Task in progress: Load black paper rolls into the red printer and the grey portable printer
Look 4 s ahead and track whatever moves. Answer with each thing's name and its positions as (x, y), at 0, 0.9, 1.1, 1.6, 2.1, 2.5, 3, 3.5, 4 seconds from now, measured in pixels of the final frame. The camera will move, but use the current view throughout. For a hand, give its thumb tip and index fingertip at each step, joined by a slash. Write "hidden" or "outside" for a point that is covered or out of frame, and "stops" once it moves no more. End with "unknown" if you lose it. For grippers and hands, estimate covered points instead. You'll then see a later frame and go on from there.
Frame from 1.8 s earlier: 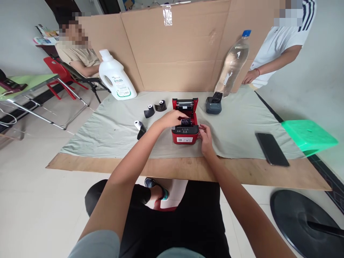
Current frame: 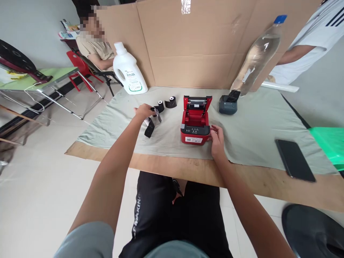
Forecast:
black paper roll: (160, 106) (160, 106) (159, 91) (185, 116) (196, 116) (192, 119) (193, 121) (194, 124) (194, 124)
left hand: (156, 114)/(152, 113) (161, 105)/(162, 102) (160, 96)/(157, 95) (191, 117)/(183, 124) (187, 126)/(186, 132) (187, 133)/(185, 126) (190, 131)/(194, 126) (193, 129)/(196, 130) (192, 130)/(197, 131)
right hand: (211, 131)/(211, 127) (213, 130)/(214, 127) (214, 131)/(216, 127) (189, 113)/(188, 114) (199, 120)/(198, 118) (200, 122)/(195, 121) (198, 121)/(193, 123) (216, 92)/(211, 91) (207, 102)/(207, 104)

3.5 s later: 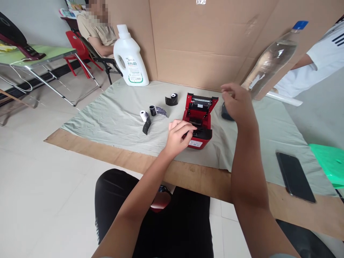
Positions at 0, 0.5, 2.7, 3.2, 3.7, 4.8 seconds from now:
red printer: (198, 129) (198, 127) (200, 98) stops
grey portable printer: (226, 113) hidden (231, 109) (232, 109) (232, 109) (206, 130)
left hand: (193, 130)/(197, 132) (193, 131)/(198, 133) (194, 102)/(186, 93) (197, 110)/(189, 96) (198, 107)/(192, 94) (194, 125)/(199, 125)
right hand: (224, 93)/(218, 91) (213, 103)/(212, 105) (226, 111)/(250, 102) (200, 109)/(207, 98) (202, 107)/(209, 97) (198, 136)/(214, 126)

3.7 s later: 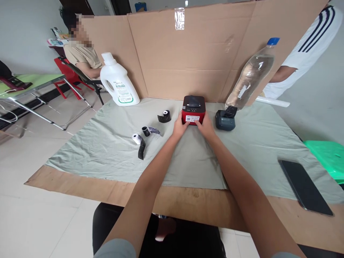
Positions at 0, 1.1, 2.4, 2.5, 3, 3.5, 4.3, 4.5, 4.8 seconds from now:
grey portable printer: (225, 120) (203, 146) (201, 149) stops
left hand: (191, 121)/(183, 109) (191, 142)/(195, 140) (191, 144)/(190, 149) (190, 143)/(190, 148) (190, 143)/(189, 148) (185, 146)/(192, 142) (187, 149)/(192, 149) (187, 147)/(193, 146) (189, 145)/(195, 137)
right hand: (195, 121)/(201, 110) (195, 154)/(211, 140) (190, 158)/(208, 144) (190, 158)/(208, 144) (191, 158)/(208, 144) (191, 158)/(208, 144) (191, 158)/(208, 144) (191, 158)/(208, 143) (211, 149)/(210, 141)

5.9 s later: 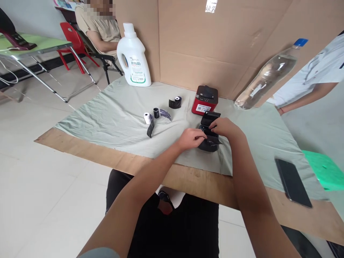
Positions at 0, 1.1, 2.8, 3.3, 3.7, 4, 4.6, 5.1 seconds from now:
black paper roll: (177, 102) (177, 102) (177, 102) (177, 102) (177, 102) (179, 101) (180, 96) (215, 118)
black paper roll: (208, 130) (202, 117) (172, 99) (162, 106) stops
left hand: (201, 137)/(207, 140) (200, 119)/(197, 116) (196, 127)/(197, 126) unknown
right hand: (214, 130)/(209, 129) (204, 121)/(200, 114) (172, 100)/(170, 96) (165, 96)/(166, 95) (177, 98)/(177, 96) (180, 104)/(179, 100) (178, 95)/(179, 94) (220, 116)/(222, 115)

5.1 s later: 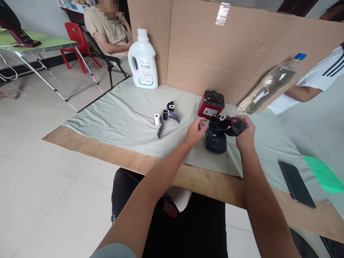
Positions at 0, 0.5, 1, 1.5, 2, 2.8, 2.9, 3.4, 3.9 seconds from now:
grey portable printer: (216, 140) (215, 139) (216, 140) (216, 140) (216, 139) (214, 142) (214, 142) (215, 142) (223, 136)
black paper roll: (226, 121) (219, 130) (219, 132) (219, 134) (217, 136) hidden hidden hidden hidden
left hand: (205, 127)/(207, 122) (216, 147)/(216, 146) (218, 147)/(217, 146) (217, 148)/(219, 148) (219, 148)/(219, 149) (212, 132)/(207, 129) (212, 132)/(207, 129) (208, 131)/(208, 129) (208, 138)/(210, 133)
right hand: (230, 120)/(231, 119) (222, 129)/(222, 129) (221, 129)/(221, 129) (217, 133)/(217, 131) unknown

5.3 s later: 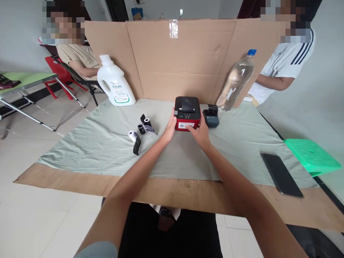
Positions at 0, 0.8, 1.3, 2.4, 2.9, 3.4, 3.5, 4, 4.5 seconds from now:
red printer: (188, 115) (188, 141) stops
black paper roll: hidden hidden hidden (189, 133) (189, 132) (189, 131) (189, 130) (170, 121) (173, 120)
left hand: (175, 118)/(175, 109) (175, 146)/(176, 132) (169, 147)/(175, 142) (184, 132)/(185, 124) (192, 131)/(193, 133) unknown
right hand: (187, 126)/(197, 110) (195, 147)/(207, 131) (205, 141)/(208, 133) (203, 142)/(203, 133) (202, 142)/(202, 133) (202, 142)/(202, 133) (202, 142)/(203, 134) (175, 119)/(178, 127) (173, 123)/(172, 119)

